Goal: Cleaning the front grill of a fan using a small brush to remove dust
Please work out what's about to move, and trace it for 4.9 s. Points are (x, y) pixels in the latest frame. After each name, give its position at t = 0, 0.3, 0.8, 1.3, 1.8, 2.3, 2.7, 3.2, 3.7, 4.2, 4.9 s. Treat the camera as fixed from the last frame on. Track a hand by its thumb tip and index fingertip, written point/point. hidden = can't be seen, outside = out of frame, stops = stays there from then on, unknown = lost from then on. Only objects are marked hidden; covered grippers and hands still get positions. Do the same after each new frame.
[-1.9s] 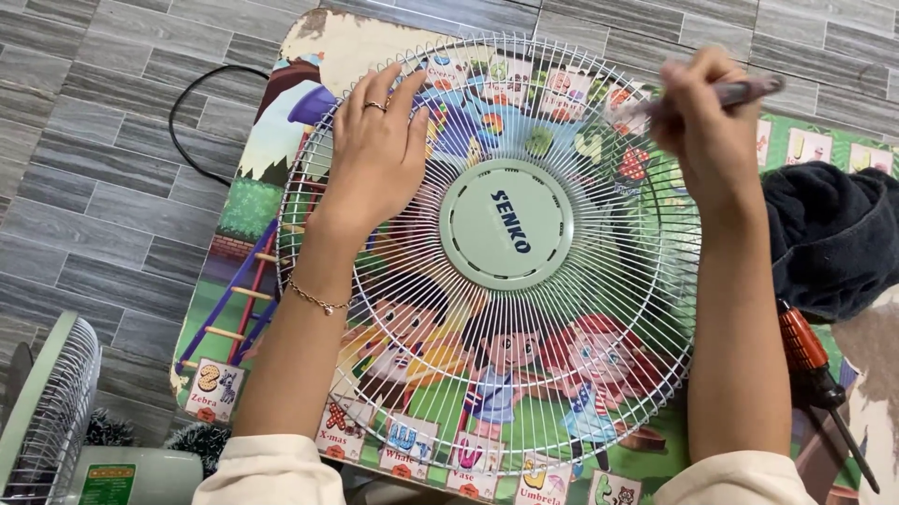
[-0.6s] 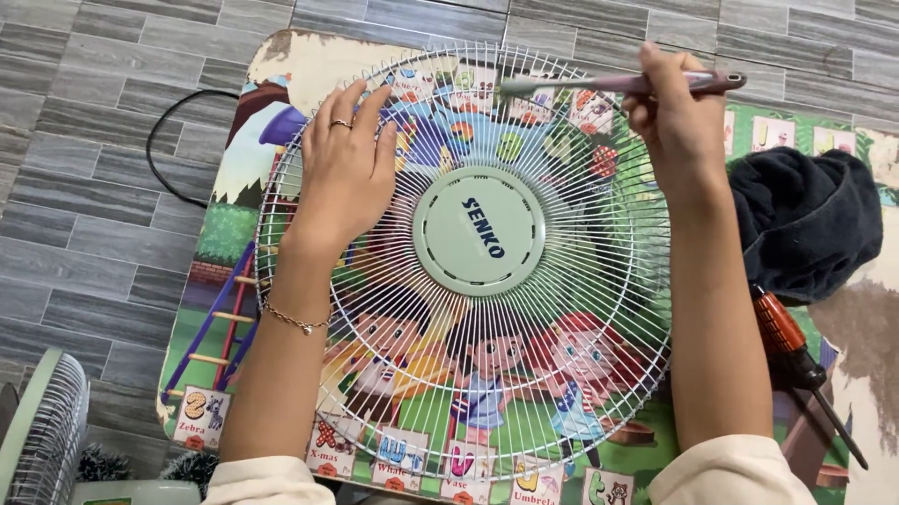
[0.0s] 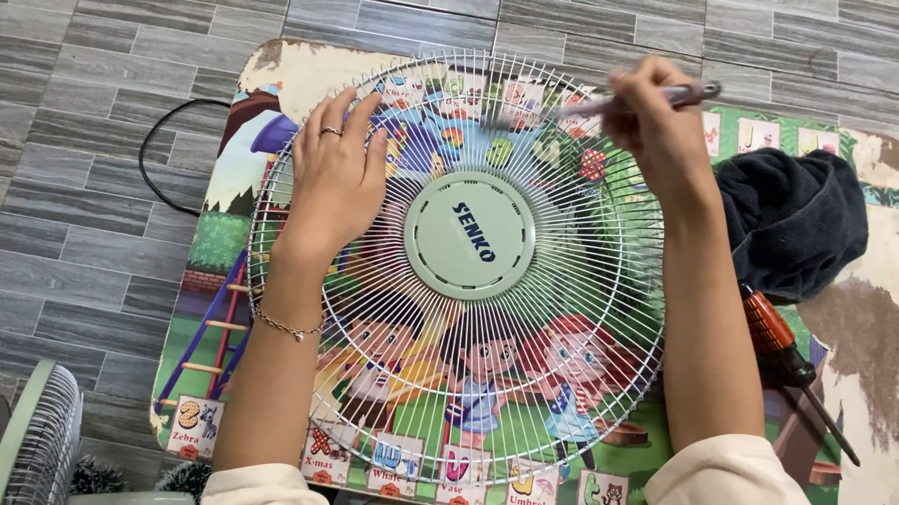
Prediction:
pink and grey toothbrush: (604, 107) (576, 154) (583, 134) (580, 149) (615, 144) (648, 94) (642, 172) (634, 152) (626, 127) (627, 141) (632, 129)
left hand: (381, 136)/(375, 100) (382, 136)/(375, 101) (382, 137)/(375, 101) (389, 140)/(380, 99) (391, 141)/(384, 104) (384, 193)/(371, 150) (443, 175)/(434, 120) stops
right hand: (610, 81)/(631, 107) (575, 121)/(600, 136) (583, 108)/(607, 123) (595, 109)/(620, 124) (617, 117)/(643, 131) (670, 76)/(693, 93) (639, 132)/(670, 144) (638, 123)/(661, 139) (648, 94)/(663, 116) (653, 103)/(670, 120) (694, 76)/(663, 115)

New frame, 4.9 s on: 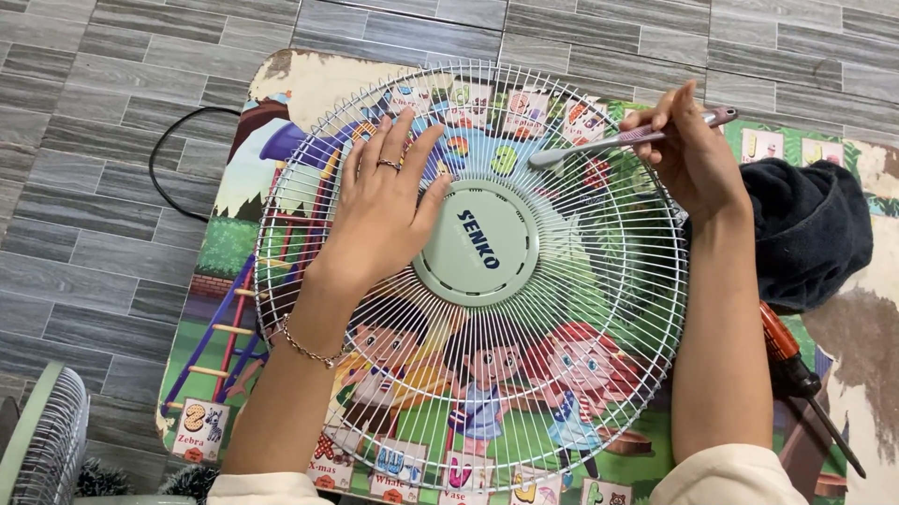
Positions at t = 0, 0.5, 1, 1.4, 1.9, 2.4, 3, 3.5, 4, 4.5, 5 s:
pink and grey toothbrush: (632, 137) (631, 135) (625, 153) (602, 145) (620, 141) (628, 155) (642, 147) (643, 123) (658, 153) (658, 128) (667, 130)
right hand: (693, 86)/(663, 124) (722, 76)/(664, 128) (651, 101)/(642, 152) (646, 91)/(623, 137) (669, 79)/(642, 130) (667, 84)/(654, 140) (685, 77)/(673, 130) (708, 69)/(679, 126) (711, 69)/(685, 127) (740, 82)/(691, 116) (759, 85)/(707, 117)

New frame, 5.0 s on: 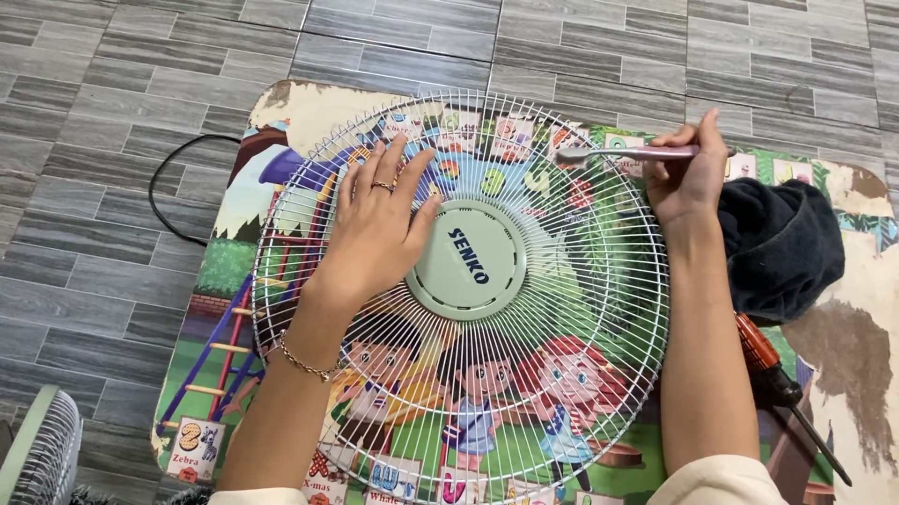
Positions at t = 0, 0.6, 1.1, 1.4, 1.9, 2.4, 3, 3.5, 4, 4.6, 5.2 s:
pink and grey toothbrush: (646, 151) (665, 165) (671, 164) (677, 167) (686, 158) (698, 134) (741, 144) (761, 164) (722, 155) (579, 205) (550, 259)
right hand: (727, 111)/(682, 140) (743, 110)/(707, 147) (768, 119)/(720, 149) (773, 117)/(730, 153) (807, 124)/(734, 161) (812, 98)/(729, 144) (777, 68)/(725, 144) (809, 63)/(755, 149) (783, 67)/(715, 146) (602, 135)/(586, 185) (550, 212)/(577, 201)

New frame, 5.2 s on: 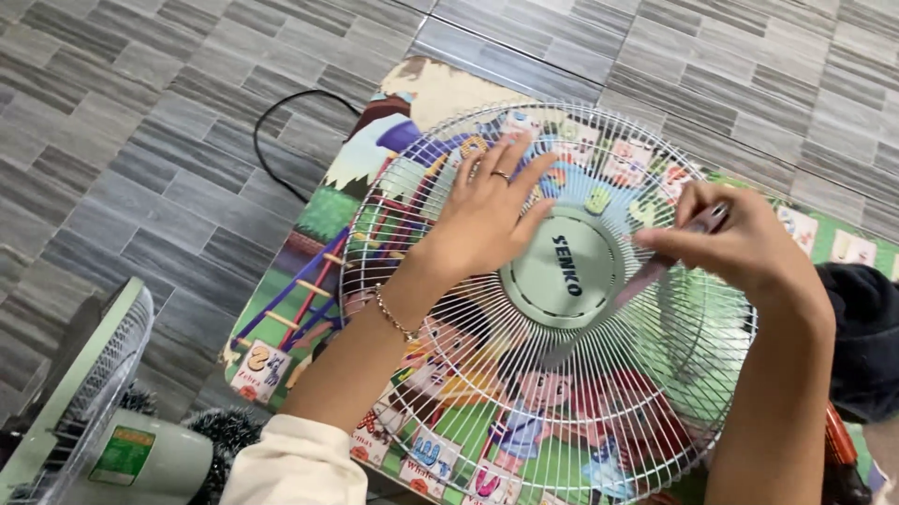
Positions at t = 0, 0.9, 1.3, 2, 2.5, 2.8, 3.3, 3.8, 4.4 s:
pink and grey toothbrush: (641, 281) (664, 282) (613, 301) (530, 386) (525, 383) (532, 369) (521, 374) (500, 376) (523, 319)
right hand: (655, 234)/(686, 230) (688, 207)/(714, 240) (608, 225)/(639, 248) (503, 294)/(527, 318) (508, 289)/(530, 317) (527, 274)/(554, 300) (515, 271)/(545, 304) (482, 296)/(517, 315) (543, 235)/(577, 269)

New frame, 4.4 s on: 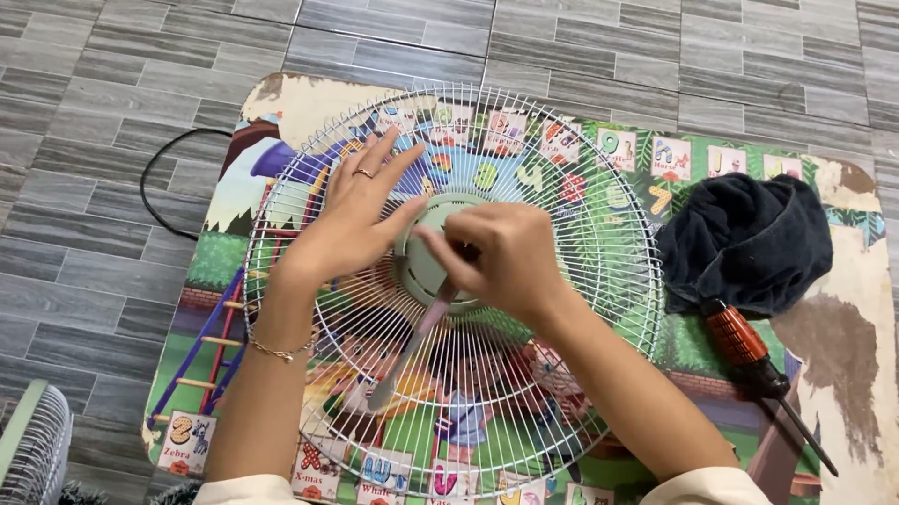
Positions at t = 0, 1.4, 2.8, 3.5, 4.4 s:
pink and grey toothbrush: (428, 320) (435, 292) (416, 306) (398, 406) (464, 280)
left hand: (421, 204)/(423, 149) (406, 202)/(421, 159) (380, 204)/(404, 161) stops
right hand: (427, 233)/(469, 257) (441, 234)/(466, 252) (430, 243)/(468, 276) (389, 322)/(431, 349) (464, 223)/(491, 245)

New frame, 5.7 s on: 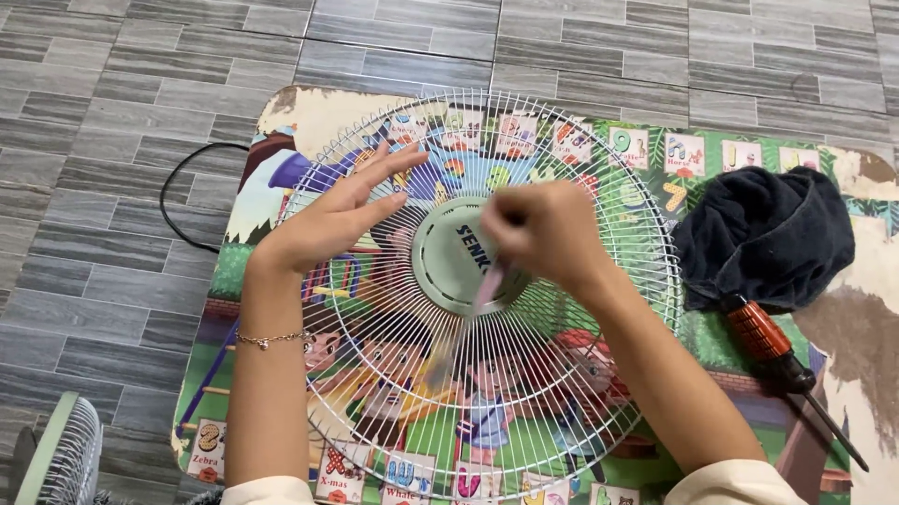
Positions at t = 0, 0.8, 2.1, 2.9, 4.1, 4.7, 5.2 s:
pink and grey toothbrush: (485, 295) (438, 337) (464, 249) (462, 292) (448, 281) (427, 319) (451, 382)
left hand: (399, 200)/(424, 157) (398, 201)/(423, 158) (324, 296)/(320, 195) (310, 286)/(328, 200) (316, 317)/(312, 219) stops
right hand: (481, 223)/(502, 237) (446, 263)/(468, 274) (475, 204)/(475, 236) (450, 281)/(463, 303) (457, 252)/(458, 262) (448, 298)/(463, 305) (459, 353)/(466, 356)

